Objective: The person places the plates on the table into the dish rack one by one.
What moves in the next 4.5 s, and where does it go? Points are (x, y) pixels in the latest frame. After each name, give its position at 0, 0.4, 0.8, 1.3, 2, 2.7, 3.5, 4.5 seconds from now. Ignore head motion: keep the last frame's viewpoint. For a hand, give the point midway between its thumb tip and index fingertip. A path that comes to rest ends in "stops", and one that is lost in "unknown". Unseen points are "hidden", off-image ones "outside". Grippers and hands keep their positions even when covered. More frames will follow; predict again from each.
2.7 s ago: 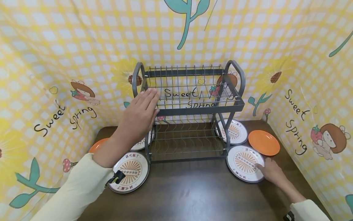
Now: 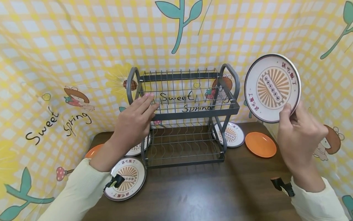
white plate with orange sunburst: (272, 88) (277, 62) (274, 49) (248, 49) (230, 61) (224, 72) (227, 72) (228, 72)
right hand: (283, 102) (287, 82) (284, 68) (258, 62) (236, 70) (228, 74) (232, 78) (223, 80)

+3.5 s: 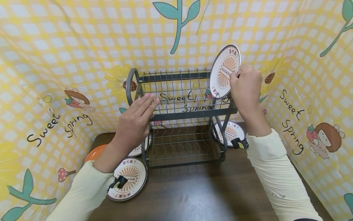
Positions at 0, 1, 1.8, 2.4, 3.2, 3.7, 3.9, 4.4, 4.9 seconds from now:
left hand: (151, 105) (150, 105) (150, 105) (145, 105) (99, 168) (97, 187) (98, 187) (103, 190) (99, 188)
right hand: (230, 77) (222, 79) (223, 105) (224, 108) stops

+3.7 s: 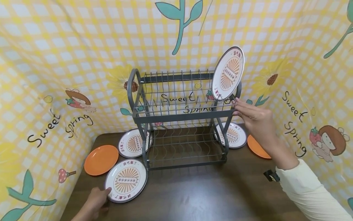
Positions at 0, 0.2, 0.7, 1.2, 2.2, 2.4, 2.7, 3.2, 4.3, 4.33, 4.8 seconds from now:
white plate with orange sunburst: (126, 180) (126, 181) (126, 181) (124, 181) (113, 161) (112, 157) (116, 151) (127, 143) (166, 132) (167, 132) (179, 131)
left hand: (97, 189) (98, 188) (103, 191) (99, 190) (83, 165) (83, 159) (88, 152) (98, 144) (136, 133) (137, 132) (149, 130)
right hand: (226, 109) (226, 110) (226, 110) (226, 110) (225, 109) (226, 109) (226, 109) (226, 109) (215, 118) (213, 120) (199, 128)

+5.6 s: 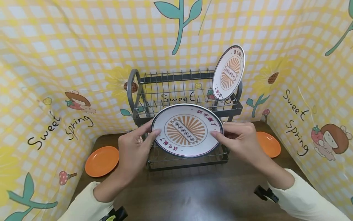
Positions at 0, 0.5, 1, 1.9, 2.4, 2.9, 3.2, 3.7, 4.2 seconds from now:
white plate with orange sunburst: (187, 130) (202, 104) (217, 69) (221, 50) (215, 63) (214, 70) stops
left hand: (153, 124) (146, 107) (152, 109) (154, 109) unknown
right hand: (206, 134) (221, 118) (233, 93) (228, 69) (220, 73) (220, 84) (220, 85) (217, 83) (219, 79)

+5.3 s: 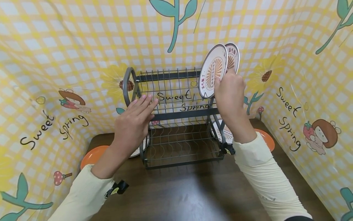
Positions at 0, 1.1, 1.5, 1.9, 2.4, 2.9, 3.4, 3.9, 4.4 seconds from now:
right hand: (215, 76) (224, 93) (225, 104) (224, 104) (225, 104) (226, 103) (232, 128) (227, 142) (227, 140)

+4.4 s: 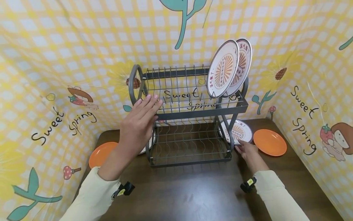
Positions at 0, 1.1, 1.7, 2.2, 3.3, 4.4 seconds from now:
white plate with orange sunburst: (237, 132) (248, 130) (259, 128) (266, 132) (242, 141) (229, 85)
right hand: (235, 140) (250, 137) (266, 136) (275, 139) (256, 141) (245, 103)

